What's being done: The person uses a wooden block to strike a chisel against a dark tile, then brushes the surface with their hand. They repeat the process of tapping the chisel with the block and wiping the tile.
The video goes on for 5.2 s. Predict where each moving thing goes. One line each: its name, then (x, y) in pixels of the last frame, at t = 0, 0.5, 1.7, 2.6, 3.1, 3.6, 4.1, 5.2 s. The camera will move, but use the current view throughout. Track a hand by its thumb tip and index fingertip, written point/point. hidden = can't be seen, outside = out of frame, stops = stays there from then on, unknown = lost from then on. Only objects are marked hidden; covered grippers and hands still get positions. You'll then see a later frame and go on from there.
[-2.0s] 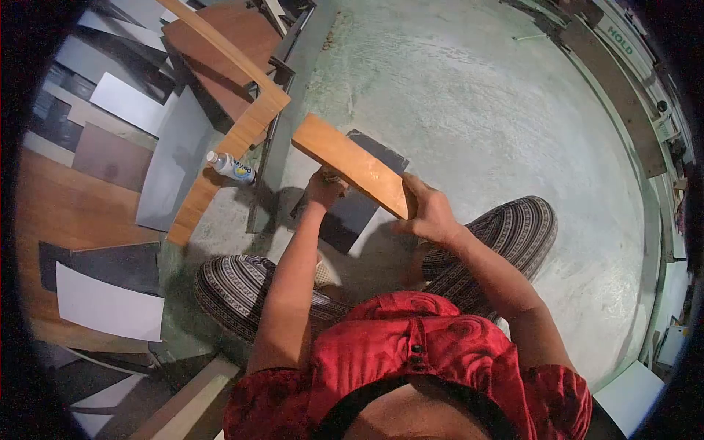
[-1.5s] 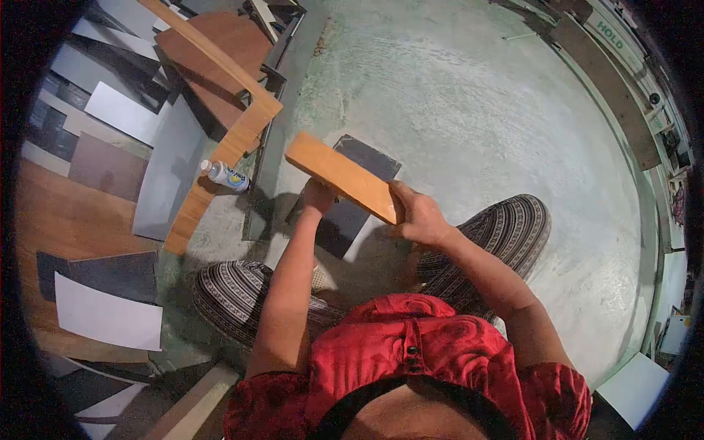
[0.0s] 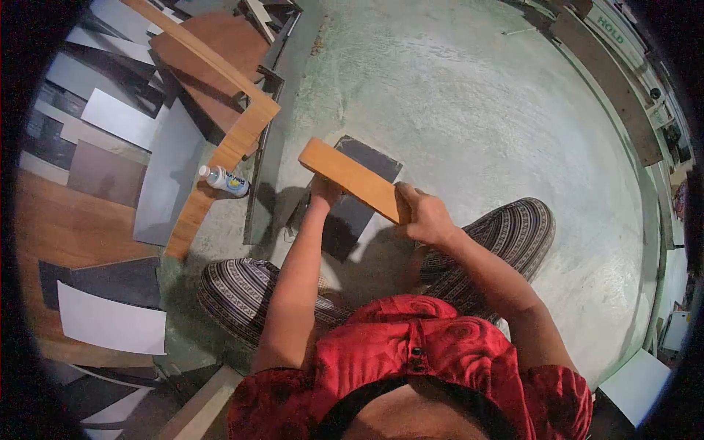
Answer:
left hand: (346, 175)/(339, 161) (348, 174)/(342, 164) (346, 181)/(338, 172) (341, 180)/(334, 173) (340, 180)/(332, 169) (340, 181)/(325, 173) (344, 181)/(333, 170) (349, 175)/(343, 168)

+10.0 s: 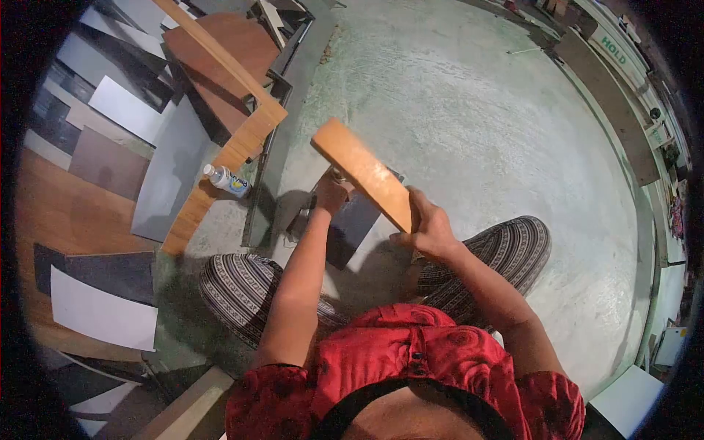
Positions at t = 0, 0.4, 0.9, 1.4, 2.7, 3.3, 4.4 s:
right hand: (399, 238)/(407, 189) (399, 237)/(409, 193) (398, 240)/(410, 193) (396, 240)/(409, 192) (406, 230)/(408, 188) (408, 216)/(405, 174) (401, 215)/(400, 172)

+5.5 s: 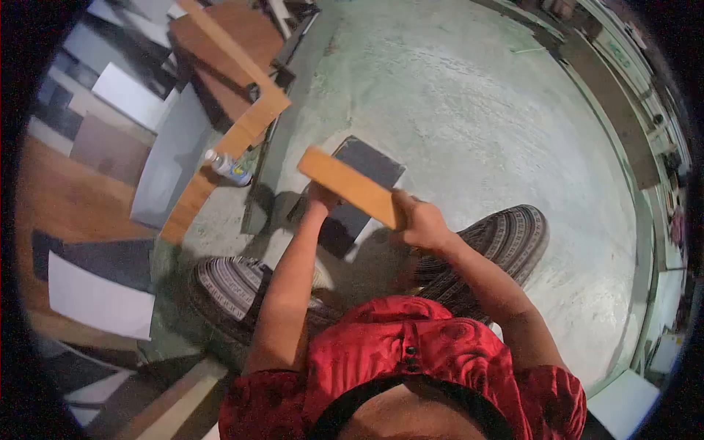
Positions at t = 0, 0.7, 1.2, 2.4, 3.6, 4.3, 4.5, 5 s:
orange wooden block: (350, 187) (371, 185) (376, 179) (380, 176) (376, 172) (376, 164) (377, 167) (370, 175)
left hand: (346, 188)/(338, 172) (346, 188)/(345, 173) (338, 182)/(340, 165) (350, 179)/(346, 163) (367, 167)/(365, 160) (364, 166)/(362, 160) (360, 167)/(358, 157) (351, 168)/(351, 157)
right hand: (394, 233)/(394, 190) (407, 238)/(411, 200) (405, 238)/(411, 194) (405, 233)/(414, 189) (413, 235)/(423, 187) (407, 229)/(421, 179) (410, 231)/(422, 184) (407, 230)/(413, 183)

